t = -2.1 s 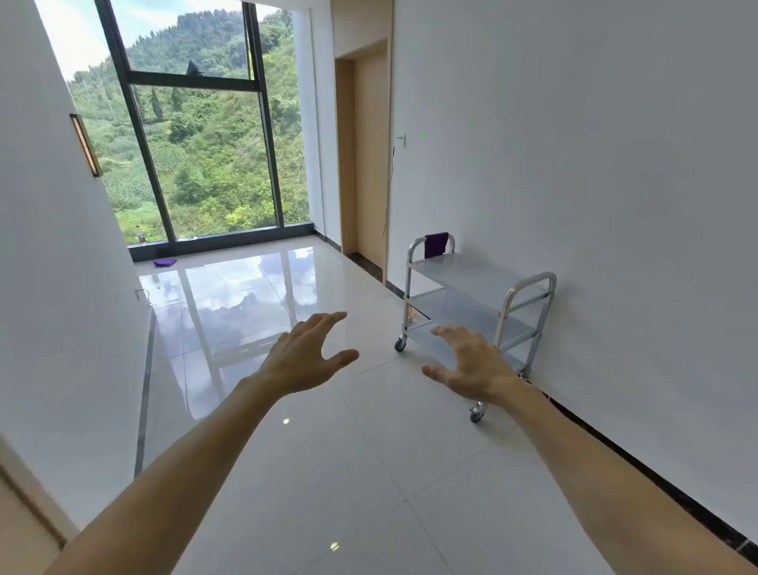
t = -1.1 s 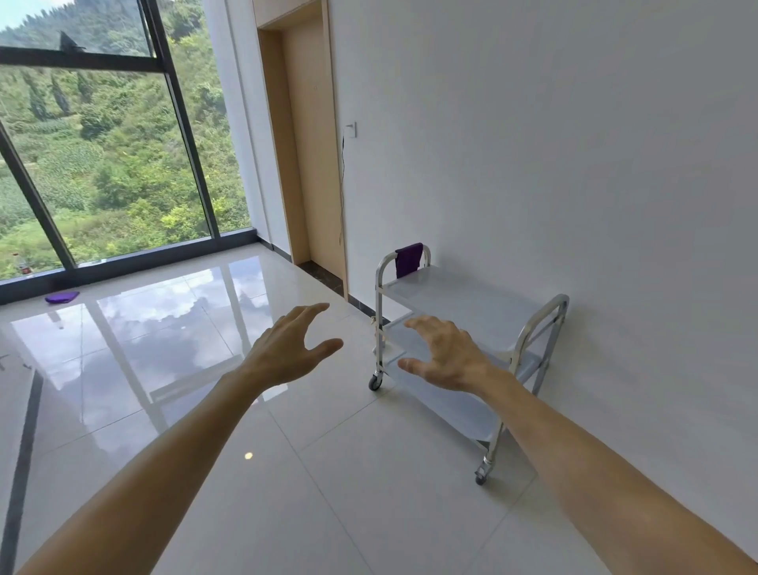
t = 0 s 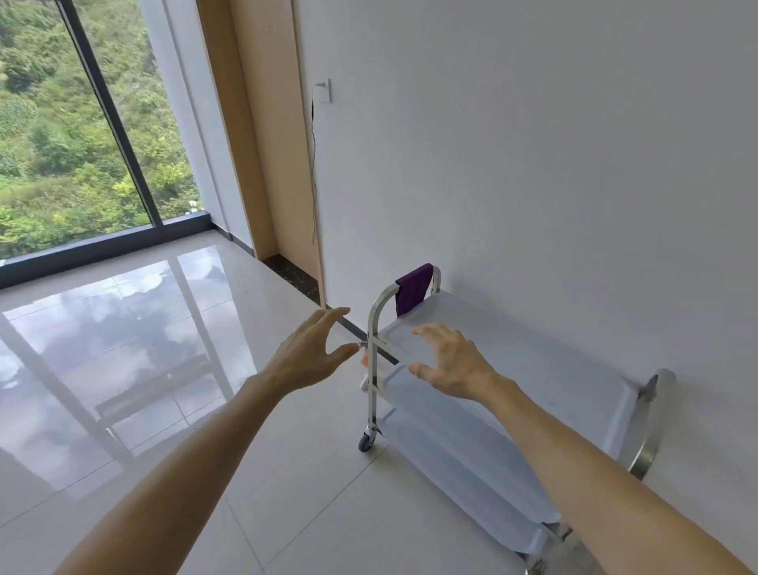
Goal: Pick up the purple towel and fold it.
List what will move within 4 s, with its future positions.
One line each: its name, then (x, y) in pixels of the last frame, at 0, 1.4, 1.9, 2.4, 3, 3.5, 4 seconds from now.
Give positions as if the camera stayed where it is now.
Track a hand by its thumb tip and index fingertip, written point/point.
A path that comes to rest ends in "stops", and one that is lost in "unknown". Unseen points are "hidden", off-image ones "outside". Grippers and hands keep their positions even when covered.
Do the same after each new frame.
purple towel: (413, 288) (413, 288) (414, 285) (413, 289) (428, 258) (452, 284) (442, 329)
left hand: (358, 346)/(348, 307) (392, 271)/(391, 265) (401, 275)/(400, 270) (398, 276)/(399, 279) (406, 240)/(414, 237) (427, 258)/(438, 259) (419, 291)/(427, 292)
right hand: (409, 363)/(413, 328) (422, 266)/(426, 264) (426, 257)/(430, 259) (428, 266)/(431, 272) (453, 237)/(452, 234) (475, 270)/(476, 269) (470, 313)/(468, 309)

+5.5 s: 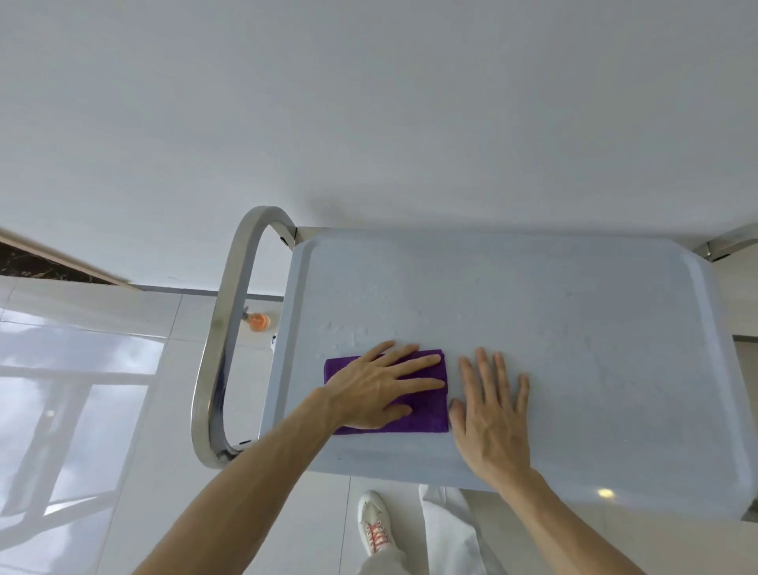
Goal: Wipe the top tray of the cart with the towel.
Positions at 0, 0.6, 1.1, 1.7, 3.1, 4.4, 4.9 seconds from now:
purple towel: (386, 392) (344, 421) (306, 409) (313, 404) (401, 270) (449, 301) (427, 276)
left hand: (411, 406)/(439, 378) (368, 422)/(365, 377) (337, 403)/(323, 364) (344, 398)/(332, 359) (431, 270)/(426, 239) (478, 306)/(482, 274) (453, 276)/(448, 247)
right hand: (458, 401)/(467, 366) (437, 398)/(441, 360) (428, 393)/(430, 358) (425, 387)/(431, 353) (425, 385)/(431, 350) (509, 371)/(525, 335) (512, 368)/(526, 334)

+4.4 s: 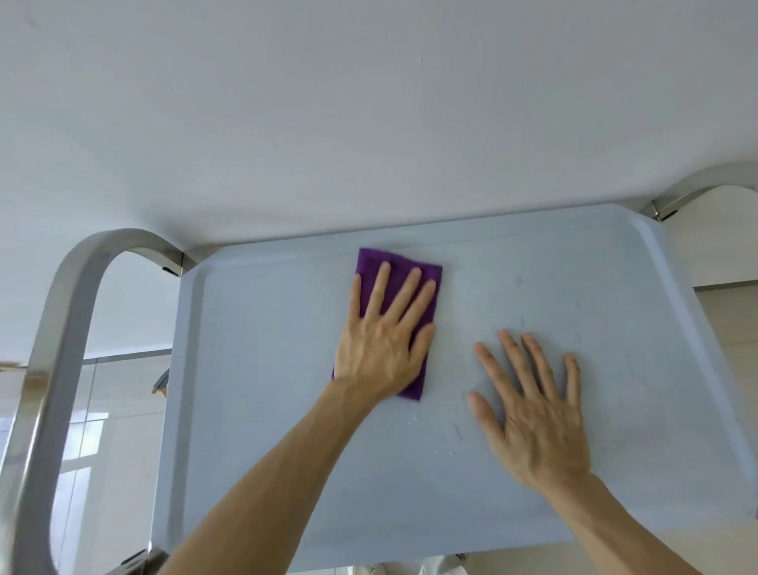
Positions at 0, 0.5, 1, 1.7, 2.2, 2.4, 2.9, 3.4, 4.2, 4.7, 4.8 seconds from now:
purple towel: (390, 324) (358, 298) (344, 468) (415, 521) (503, 453) (512, 459) (505, 457) (539, 328) (497, 287) (514, 282) (491, 267)
left hand: (426, 323)/(423, 282) (389, 291)/(378, 257) (382, 478)/(386, 423) (455, 537)/(440, 479) (550, 446)/(521, 395) (483, 421)/(475, 375) (405, 399)/(395, 356) stops
right hand: (478, 395)/(487, 346) (480, 392)/(488, 345) (493, 383)/(489, 345) (501, 384)/(492, 345) (585, 396)/(563, 364) (582, 396)/(560, 362) (488, 436)/(486, 391) (499, 329)/(498, 283) (455, 287)/(457, 250) (474, 281)/(476, 243) (449, 270)/(453, 231)

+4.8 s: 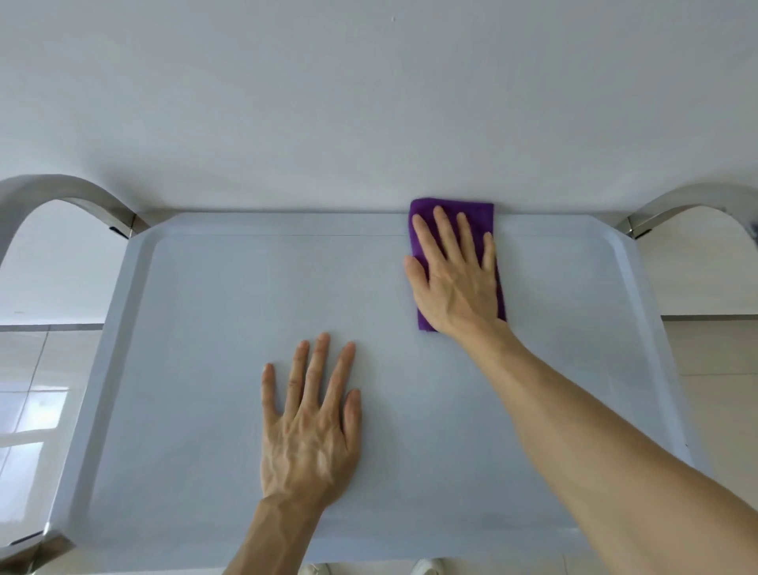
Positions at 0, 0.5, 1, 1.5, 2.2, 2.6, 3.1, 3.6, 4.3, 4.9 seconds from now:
purple towel: (457, 264) (506, 282) (512, 434) (532, 442) (542, 476) (662, 409) (631, 463) (538, 376) (506, 303) (584, 427)
left hand: (348, 394)/(343, 348) (348, 393)/(344, 347) (347, 393)/(343, 348) (438, 377)/(435, 333) (447, 381)/(434, 333) stops
right hand: (415, 263)/(424, 223) (469, 284)/(468, 244) (465, 435)/(460, 384) (490, 435)/(484, 387) (499, 474)/(497, 417) (620, 397)/(631, 352) (595, 453)/(593, 399) (501, 378)/(495, 330) (469, 307)/(463, 265) (543, 408)/(552, 366)

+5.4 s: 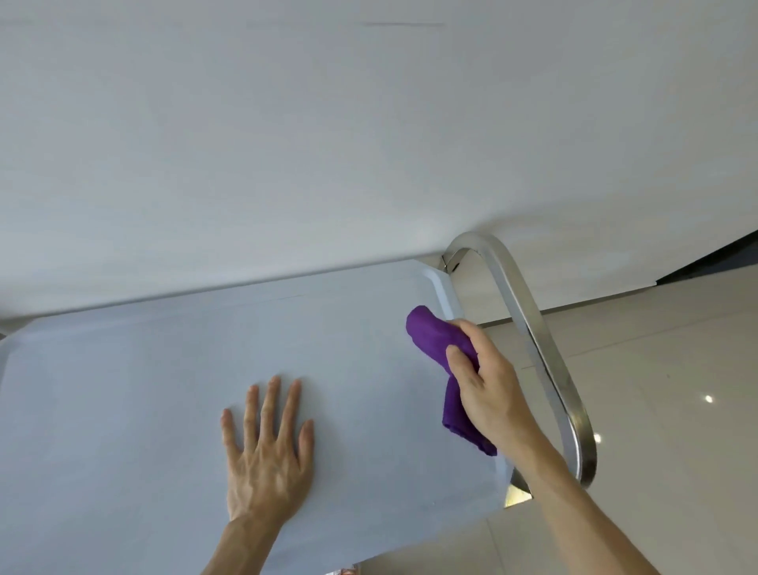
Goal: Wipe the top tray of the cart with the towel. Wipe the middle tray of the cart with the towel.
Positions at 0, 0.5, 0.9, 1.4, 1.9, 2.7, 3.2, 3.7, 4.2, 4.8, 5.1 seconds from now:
purple towel: (455, 373) (521, 328) (496, 280) (476, 260) (547, 387) (552, 394) (566, 438) (580, 467) (546, 490) (522, 494) (519, 482)
left hand: (303, 425)/(290, 389) (375, 397)/(372, 367) (424, 407)/(422, 349) (421, 408)/(422, 347) (425, 407)/(423, 347) (461, 522)/(467, 474) (464, 519)/(465, 471) (473, 519)/(468, 471) (478, 545)/(465, 489) (479, 548)/(477, 501) (477, 550)/(471, 503)
right hand: (454, 346)/(442, 323) (508, 354)/(509, 310) (485, 284)/(478, 246) (466, 253)/(458, 234) (534, 417)/(532, 366) (542, 404)/(551, 354) (556, 438)/(592, 413) (577, 463)/(614, 443) (555, 505)/(567, 475) (489, 489)/(561, 484) (493, 474)/(547, 474)

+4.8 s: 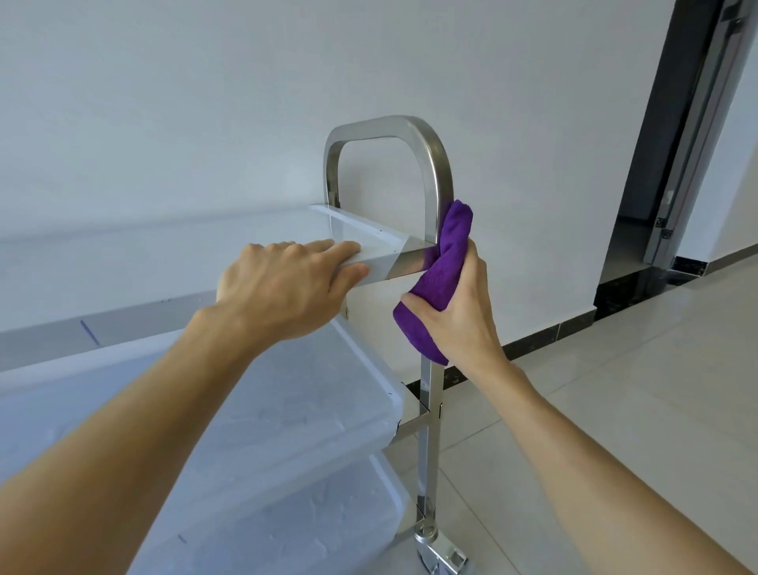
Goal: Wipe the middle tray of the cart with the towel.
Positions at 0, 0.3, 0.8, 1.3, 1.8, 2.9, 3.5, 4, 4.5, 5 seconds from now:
purple towel: (438, 282) (436, 285) (430, 325) (433, 403) (368, 413) (340, 428) (307, 438) (340, 366) (316, 384) (244, 393)
left hand: (361, 259)/(361, 249) (360, 262)/(354, 254) (358, 266)/(348, 257) (335, 347)/(346, 289) (252, 461)/(253, 435) (223, 463)/(235, 431) (224, 457)/(234, 433) (208, 437)/(207, 403) (204, 436)/(201, 402) (200, 437)/(201, 401)
right hand: (402, 298)/(457, 231) (401, 283)/(450, 249) (403, 310)/(438, 297) (419, 400)/(440, 361) (362, 424)/(362, 374) (299, 408)/(295, 388) (264, 453)/(254, 415) (308, 365)/(319, 344) (303, 387)/(288, 362) (231, 403)/(216, 377)

